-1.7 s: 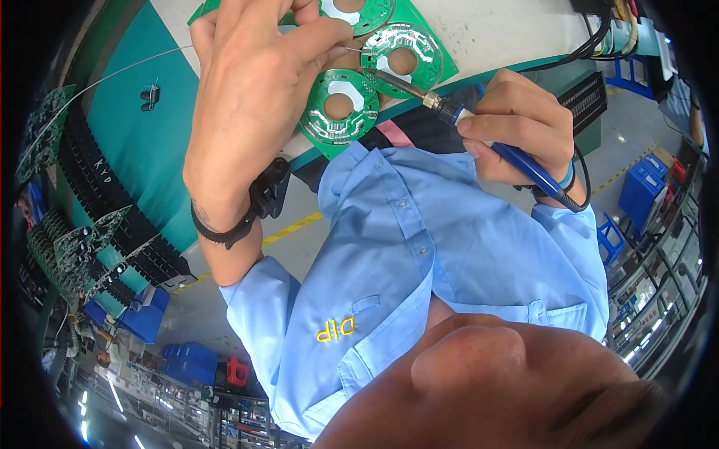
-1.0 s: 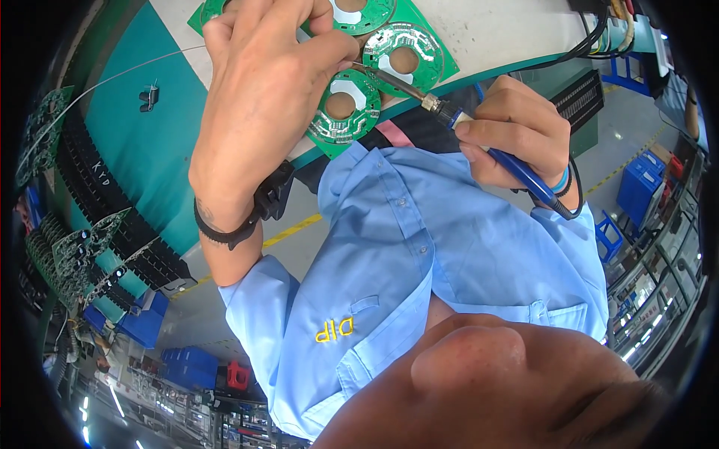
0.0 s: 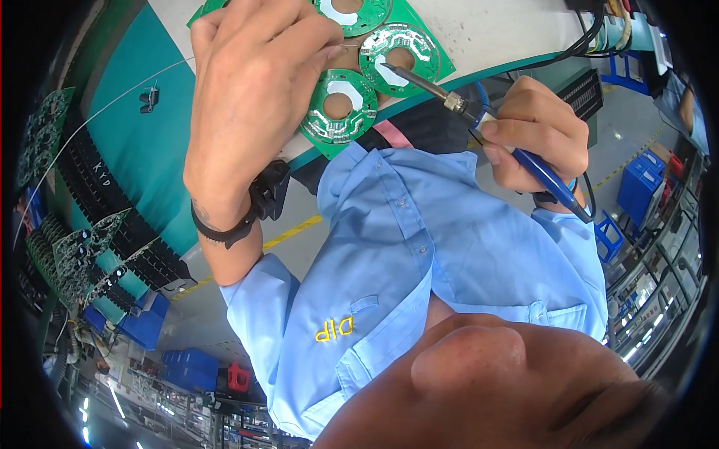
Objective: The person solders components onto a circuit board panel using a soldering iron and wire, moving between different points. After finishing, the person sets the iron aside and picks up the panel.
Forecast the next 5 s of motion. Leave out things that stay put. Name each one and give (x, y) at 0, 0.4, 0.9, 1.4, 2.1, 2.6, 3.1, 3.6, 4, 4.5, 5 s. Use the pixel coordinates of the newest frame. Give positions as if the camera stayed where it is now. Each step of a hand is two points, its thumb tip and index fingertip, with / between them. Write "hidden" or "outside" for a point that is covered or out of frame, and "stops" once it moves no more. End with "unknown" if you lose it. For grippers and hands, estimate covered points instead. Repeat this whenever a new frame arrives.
blue-handled soldering iron: (485, 121) (498, 94) (484, 85) (473, 99) (473, 103) (544, 45) (488, 97) (476, 98) (475, 99) (473, 100) (489, 97)
thin solder wire: (163, 70) (175, 71) (186, 86) (190, 84) (192, 82) (149, 133) (176, 119) (185, 108) (186, 110) (205, 148) (207, 147)
left hand: (326, 47)/(331, 32) (324, 55)/(326, 44) (336, 66)/(335, 56) (336, 69)/(339, 60) (342, 71)/(346, 63) (295, 84)/(287, 74) (327, 72)/(328, 62) (336, 73)/(335, 69) (335, 73)/(333, 69) (351, 129)/(360, 114) (349, 124)/(360, 107)
right hand: (483, 141)/(487, 127) (503, 104)/(502, 84) (490, 90)/(487, 74) (479, 111)/(480, 88) (478, 112)/(481, 94) (531, 31)/(531, 13) (493, 109)/(492, 88) (482, 111)/(477, 88) (471, 112)/(472, 95) (476, 110)/(473, 92) (497, 109)/(492, 87)

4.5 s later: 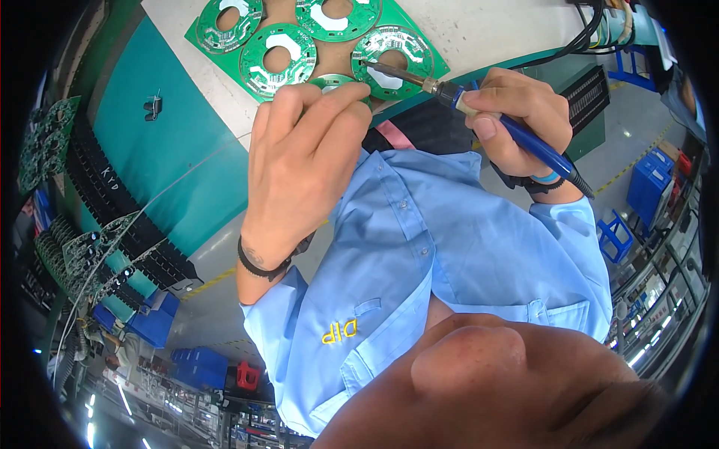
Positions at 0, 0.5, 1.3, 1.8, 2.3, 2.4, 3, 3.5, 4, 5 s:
blue-handled soldering iron: (469, 102) (486, 99) (494, 92) (471, 81) (440, 80) (438, 80) (423, 82) stops
thin solder wire: (208, 155) (209, 154) (152, 177) (156, 157) (164, 150) (166, 150) (168, 150) (172, 148) (169, 149) (166, 141)
left hand: (350, 133)/(357, 118) (348, 128)/(357, 111) (264, 110)/(258, 104) (268, 85)/(263, 77) (290, 79)/(281, 84) (292, 80)/(284, 88) (294, 83)/(286, 88) (299, 83)/(292, 85) (295, 82)/(290, 81) (297, 82)/(291, 77)
right hand: (472, 112)/(469, 93) (494, 111)/(488, 88) (512, 110)/(499, 77) (482, 101)/(480, 67) (453, 91)/(453, 68) (449, 91)/(449, 68) (433, 97)/(435, 71) (433, 95)/(432, 72) (434, 94)/(431, 69) (427, 98)/(431, 72)

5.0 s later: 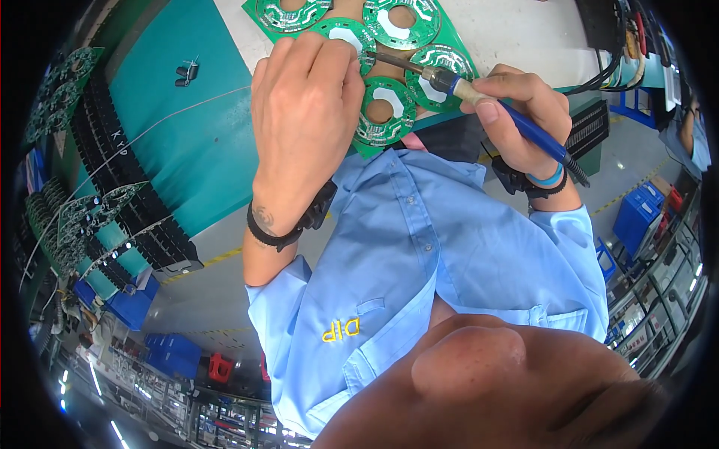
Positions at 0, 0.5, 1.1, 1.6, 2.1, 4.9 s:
blue-handled soldering iron: (469, 91) (497, 95) (563, 70) (474, 115) (509, 93) (481, 71)
thin solder wire: (208, 100) (198, 130) (179, 73) (202, 60) (203, 72) hidden
left hand: (349, 69)/(348, 63) (340, 66)/(337, 60) (330, 52)/(325, 43) (343, 51)/(339, 45) (341, 65)/(334, 59) unknown
right hand: (470, 106)/(476, 85) (496, 106)/(502, 89) (549, 93)/(563, 69) (477, 135)/(481, 113) (520, 99)/(517, 86) (494, 77)/(485, 64)

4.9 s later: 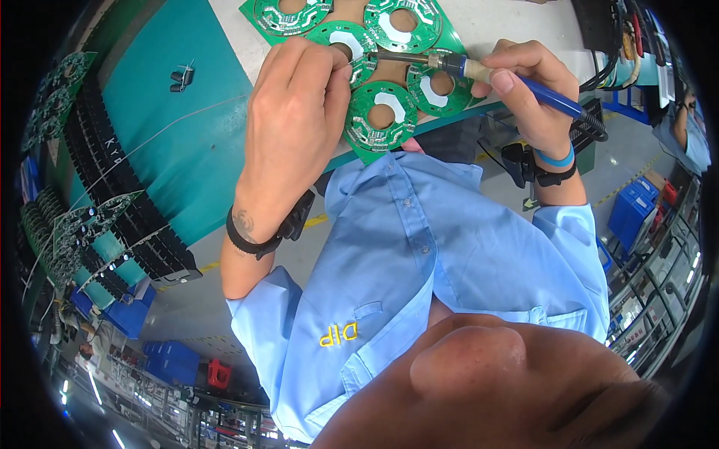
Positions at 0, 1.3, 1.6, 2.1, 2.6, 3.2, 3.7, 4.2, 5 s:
blue-handled soldering iron: (479, 72) (563, 29) (526, 84) (474, 102) (472, 100) (470, 103) (467, 109) (479, 110) (545, 50)
thin solder wire: hidden (196, 100) (197, 99) (196, 61) (203, 60) (205, 59) (207, 59) (167, 85) (172, 9)
right hand: (491, 77)/(483, 64) (559, 46)/(562, 28) (540, 104)/(538, 75) (481, 127)/(485, 107) (478, 117)/(480, 104) (477, 124)/(479, 107) (461, 131)/(472, 114) (483, 131)/(487, 114) (564, 78)/(557, 49)

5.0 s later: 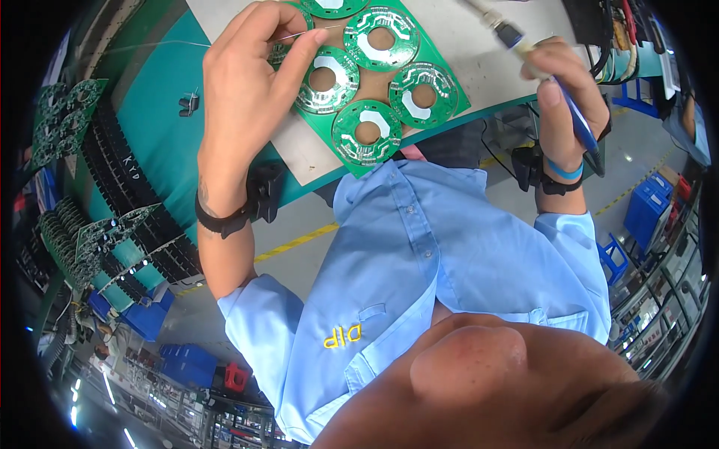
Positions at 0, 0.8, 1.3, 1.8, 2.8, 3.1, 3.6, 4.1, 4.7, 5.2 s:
blue-handled soldering iron: (528, 54) (458, 95) (457, 93) (458, 95) (461, 91) (461, 83) (461, 82) (463, 82) (474, 85) (572, 49)
thin solder wire: (171, 42) (193, 39) (196, 33) (199, 30) (201, 30) (202, 31) (204, 31) (206, 32) (197, 33) (191, 26)
left hand: (308, 37)/(296, 29) (322, 48)/(328, 37) (326, 45)/(335, 33) (329, 46)/(348, 29) (335, 47)/(354, 29) (336, 49)/(354, 30) unknown
right hand: (549, 80)/(540, 51) (471, 118)/(465, 98) (467, 118)/(462, 99) (465, 119)/(464, 100) (471, 116)/(467, 93) (479, 104)/(466, 84) (482, 105)/(467, 85) (483, 103)/(470, 84) (491, 112)/(483, 87) (565, 69)/(577, 49)

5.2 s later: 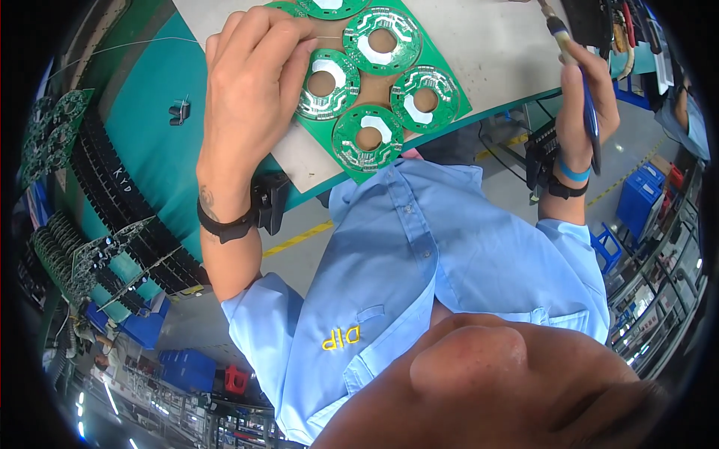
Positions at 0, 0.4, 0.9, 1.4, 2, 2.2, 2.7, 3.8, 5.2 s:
blue-handled soldering iron: (565, 45) (461, 95) (455, 94) (473, 100) (543, 81) (503, 68) (477, 59) (474, 58) (477, 81)
thin solder wire: (169, 38) (174, 42) (180, 40) (176, 54) (174, 75) (180, 86) (189, 85) hidden (199, 72)
left hand: (312, 45)/(312, 34) (317, 51)/(325, 39) (321, 53)/(330, 42) (319, 48)/(320, 40) (312, 54)/(310, 46) (320, 64)/(316, 60) (327, 68)/(323, 67) unknown
right hand: (558, 65)/(570, 44) (476, 116)/(467, 99) (469, 119)/(459, 100) (490, 123)/(481, 105) (561, 90)/(549, 64) (523, 77)/(503, 58) (497, 64)/(481, 50) (493, 74)/(478, 55) (490, 101)/(472, 69)

